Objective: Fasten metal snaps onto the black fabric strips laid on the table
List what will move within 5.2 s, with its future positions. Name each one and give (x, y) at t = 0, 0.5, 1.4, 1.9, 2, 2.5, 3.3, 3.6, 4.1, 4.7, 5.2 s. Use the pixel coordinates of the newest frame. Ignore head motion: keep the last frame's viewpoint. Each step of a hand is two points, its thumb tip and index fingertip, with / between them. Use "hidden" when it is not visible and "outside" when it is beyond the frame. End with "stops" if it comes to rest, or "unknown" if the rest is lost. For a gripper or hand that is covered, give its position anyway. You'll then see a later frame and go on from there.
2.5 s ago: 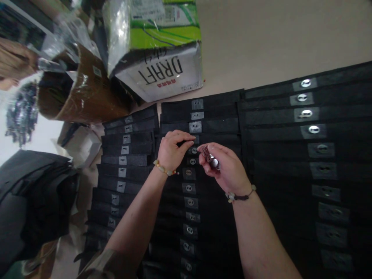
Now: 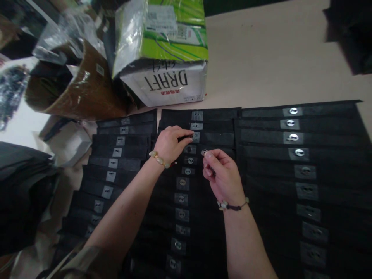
handful of metal snap discs: (210, 162) (211, 163) (216, 170) (215, 171) (215, 171) (212, 170) hidden hidden hidden (221, 163) (217, 160)
round metal snap disc: (194, 136) (194, 137) (193, 136) (194, 137) (194, 137) (194, 138) (190, 146) (189, 149) (189, 149) (195, 137) (194, 136)
left hand: (191, 138)/(193, 133) (189, 135)/(196, 129) (191, 137)/(195, 137) (188, 148)/(190, 145) (187, 148)/(190, 144) (185, 147)/(190, 149) (188, 145)/(190, 144) (188, 146)/(191, 147) (189, 145)/(191, 143) (196, 144)/(196, 142) (201, 156)/(203, 156)
right hand: (204, 152)/(208, 159) (205, 152)/(208, 158) (208, 157)/(214, 163) (208, 157)/(211, 155) (208, 158)/(211, 155) (205, 152)/(204, 155) (191, 157)/(188, 154) (190, 158)/(187, 153) (190, 158)/(187, 154) (220, 152)/(207, 141) (199, 153)/(202, 137)

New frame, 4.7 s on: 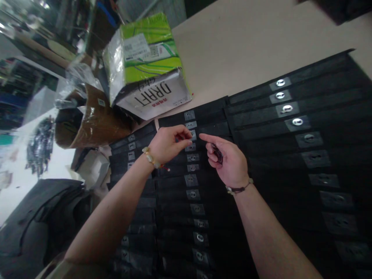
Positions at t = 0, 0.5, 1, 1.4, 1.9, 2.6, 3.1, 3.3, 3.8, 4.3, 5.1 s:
round metal snap disc: hidden (199, 149) (191, 124) (192, 124) (190, 126) stops
round metal snap disc: hidden hidden (200, 150) (200, 150) (203, 144) (206, 133) (191, 114) (192, 114) (188, 116) stops
left hand: (192, 142)/(192, 140) (198, 151)/(201, 150) (188, 124)/(189, 124) (191, 122)/(193, 125) (203, 149)/(203, 137) (209, 135)/(206, 131) (189, 116)/(191, 113) (189, 116)/(192, 113) (198, 168)/(200, 157) outside/(267, 271) outside
right hand: (213, 143)/(200, 136) (197, 148)/(197, 134) (203, 144)/(195, 140) (202, 145)/(193, 141) (206, 140)/(202, 135) (210, 136)/(208, 132) (207, 138)/(203, 135) (206, 139)/(203, 135) (218, 134)/(217, 130) (213, 137)/(211, 132) (211, 136)/(207, 132)

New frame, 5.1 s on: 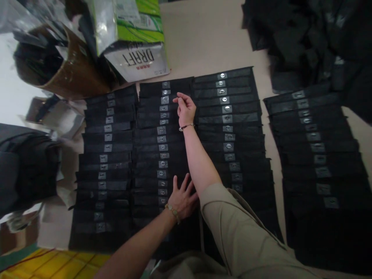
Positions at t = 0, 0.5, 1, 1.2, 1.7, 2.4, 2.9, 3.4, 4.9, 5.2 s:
handful of metal snap discs: hidden hidden hidden hidden (189, 99) outside hidden hidden hidden hidden
round metal snap disc: hidden hidden hidden hidden hidden hidden hidden (95, 243) (98, 224) (97, 224)
left hand: (200, 203)/(206, 188) (195, 207)/(202, 202) (197, 207)/(204, 195) (197, 207)/(203, 195) (197, 207)/(201, 196) (198, 206)/(209, 194) outside (92, 246)/(100, 238) (96, 226)/(101, 221) (95, 226)/(99, 217)

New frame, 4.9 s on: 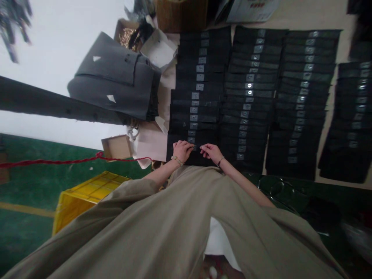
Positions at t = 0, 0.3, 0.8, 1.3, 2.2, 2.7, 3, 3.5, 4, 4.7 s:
round metal snap disc: (201, 147) (201, 147) (195, 147) (193, 139) (193, 140) (193, 140) (192, 140) (197, 142) (194, 134) (194, 136)
left hand: (193, 148)/(194, 147) (192, 148)/(192, 143) (194, 149)/(194, 146) (191, 141)/(191, 139) (191, 141)/(191, 138) (191, 141)/(191, 139) (191, 141)/(191, 138) (195, 142)/(193, 140) (191, 137)/(190, 134) (191, 135)/(190, 134)
right hand: (200, 147)/(200, 149) (199, 147)/(201, 149) (193, 147)/(195, 150) (193, 138)/(194, 142) (195, 140)/(194, 143) (194, 141)/(195, 144) (194, 140)/(196, 144) (196, 141)/(195, 144) (197, 135)/(194, 134) (197, 135)/(196, 135)

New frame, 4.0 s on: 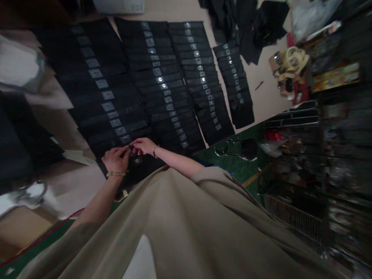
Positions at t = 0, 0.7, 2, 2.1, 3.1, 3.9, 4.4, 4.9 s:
round metal snap disc: hidden hidden hidden hidden (131, 143) (126, 136) stops
left hand: (129, 150)/(126, 147) (127, 149)/(127, 148) (127, 144)/(130, 145) (127, 143)/(130, 144) (127, 146)/(129, 143) (125, 138)/(127, 134) (126, 138)/(125, 134) (128, 138)/(130, 137)

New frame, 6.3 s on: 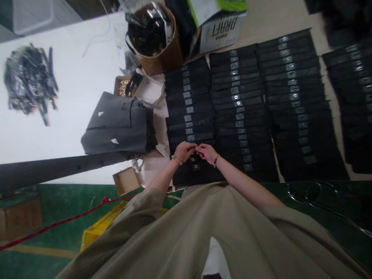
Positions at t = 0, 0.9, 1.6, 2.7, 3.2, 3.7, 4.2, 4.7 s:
handful of metal snap discs: hidden hidden hidden (201, 135) (200, 135) (201, 131) (202, 128) (200, 127)
round metal snap disc: (195, 148) (191, 137) stops
left hand: (195, 149)/(197, 146) (189, 138)/(191, 135) (192, 140)/(192, 134) (189, 132)/(188, 128) (191, 132)/(191, 127) (191, 127)/(192, 125) stops
right hand: (193, 147)/(198, 150) (196, 138)/(199, 140) (197, 139)/(197, 140) (195, 131)/(196, 130) (195, 130)/(196, 131) (190, 126)/(192, 127) (195, 121)/(195, 121) (193, 120)/(196, 123)

